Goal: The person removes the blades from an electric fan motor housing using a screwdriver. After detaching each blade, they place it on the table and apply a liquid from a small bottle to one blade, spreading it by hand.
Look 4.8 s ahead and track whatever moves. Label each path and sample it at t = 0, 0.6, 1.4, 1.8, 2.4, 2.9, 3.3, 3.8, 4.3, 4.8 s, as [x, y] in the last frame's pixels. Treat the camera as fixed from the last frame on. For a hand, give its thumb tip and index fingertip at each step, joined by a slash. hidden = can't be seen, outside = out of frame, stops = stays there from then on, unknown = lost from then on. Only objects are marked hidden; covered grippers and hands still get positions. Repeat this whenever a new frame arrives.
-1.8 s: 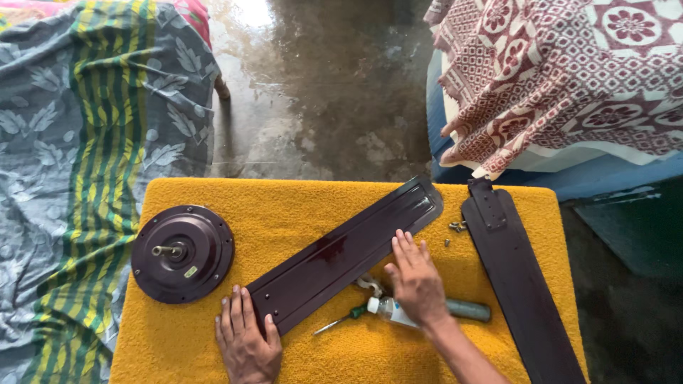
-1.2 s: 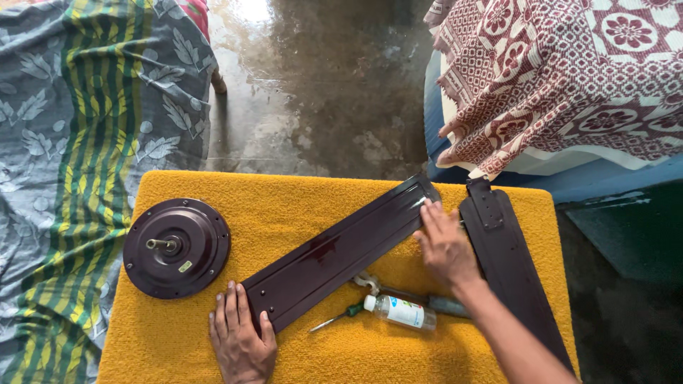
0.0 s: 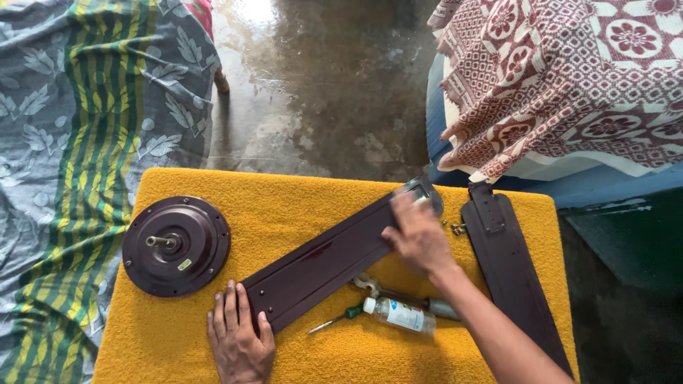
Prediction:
left hand: [262, 313]/[238, 283] [262, 312]/[239, 283] [224, 329]/[218, 308] [223, 328]/[217, 312] [220, 327]/[215, 313] [217, 330]/[212, 313] [218, 332]/[213, 313] [262, 339]/[226, 305] [252, 315]/[251, 312] [262, 302]/[250, 282]
right hand: [385, 231]/[397, 199] [343, 286]/[350, 247] [349, 255]/[375, 224] [251, 307]/[271, 263] [235, 376]/[235, 322] [274, 358]/[283, 308] [355, 284]/[377, 249] [356, 288]/[335, 276] [353, 252]/[337, 244] [321, 275]/[320, 246]

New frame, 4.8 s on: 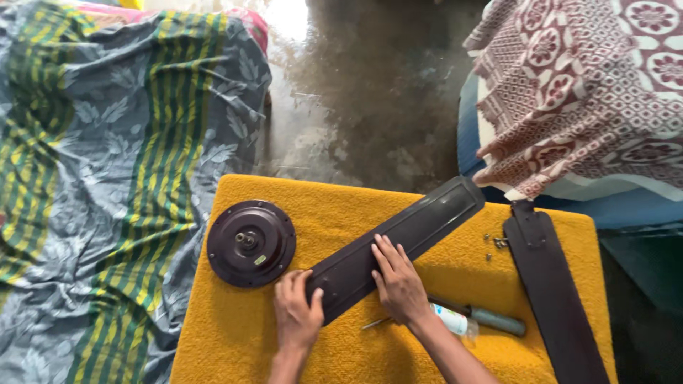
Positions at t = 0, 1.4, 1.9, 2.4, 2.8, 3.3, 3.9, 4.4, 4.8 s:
left hand: [318, 293]/[306, 274] [330, 309]/[305, 278] [329, 310]/[304, 278] [329, 311]/[305, 279] [329, 312]/[305, 279] [329, 315]/[306, 282] [331, 315]/[306, 282] [327, 313]/[307, 281] [340, 333]/[309, 287]
right hand: [375, 271]/[375, 244] [362, 266]/[370, 230] [391, 269]/[410, 232] [424, 258]/[439, 222] [434, 241]/[449, 207] [437, 212]/[457, 184] [414, 230]/[434, 197] [342, 324]/[333, 297] [418, 277]/[400, 253]

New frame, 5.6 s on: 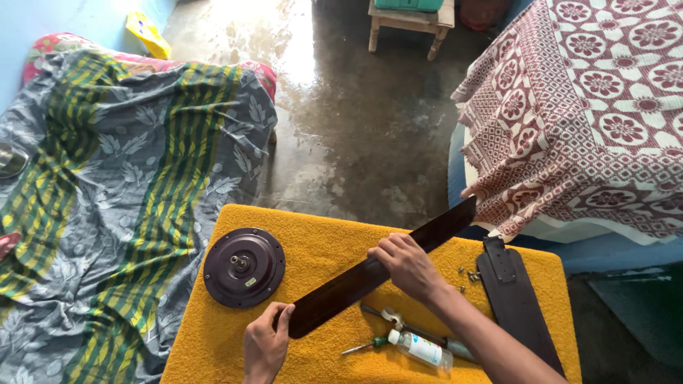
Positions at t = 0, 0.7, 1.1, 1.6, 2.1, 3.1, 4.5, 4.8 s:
left hand: [290, 306]/[288, 312] [312, 340]/[284, 297] [306, 339]/[286, 298] [302, 334]/[287, 301] [296, 332]/[283, 299] [309, 337]/[283, 301] stops
right hand: [384, 260]/[373, 251] [369, 275]/[378, 250] [318, 319]/[325, 284] [287, 333]/[298, 294] [283, 334]/[293, 297] [389, 290]/[394, 274] [342, 317]/[339, 284] [410, 268]/[419, 243]

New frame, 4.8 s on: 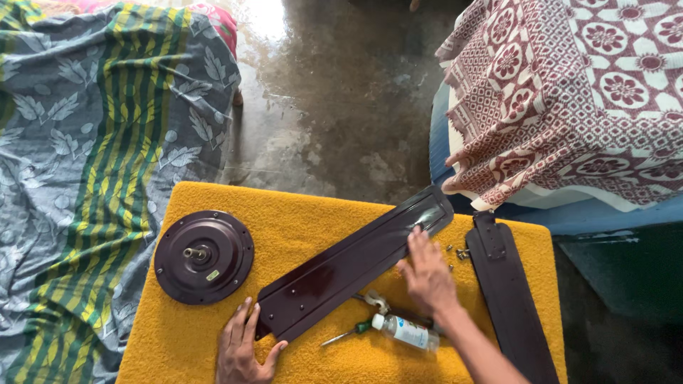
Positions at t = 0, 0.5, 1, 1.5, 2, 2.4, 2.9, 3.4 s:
dark purple fan blade: [353, 263] [353, 263] [353, 263] [353, 263] [353, 263] [353, 263] [348, 278] [352, 282]
left hand: [282, 342]/[254, 307] [283, 342]/[254, 308] [283, 344]/[253, 310] [287, 347]/[256, 311] [282, 346]/[254, 311] [283, 346]/[254, 308] [277, 343]/[255, 314] [286, 357]/[266, 341]
right hand: [396, 260]/[406, 231] [395, 273]/[408, 239] [400, 255]/[419, 219] [401, 235]/[415, 199] [400, 266]/[406, 229] [365, 294]/[391, 258] [322, 339]/[335, 313] [344, 313]/[351, 306]

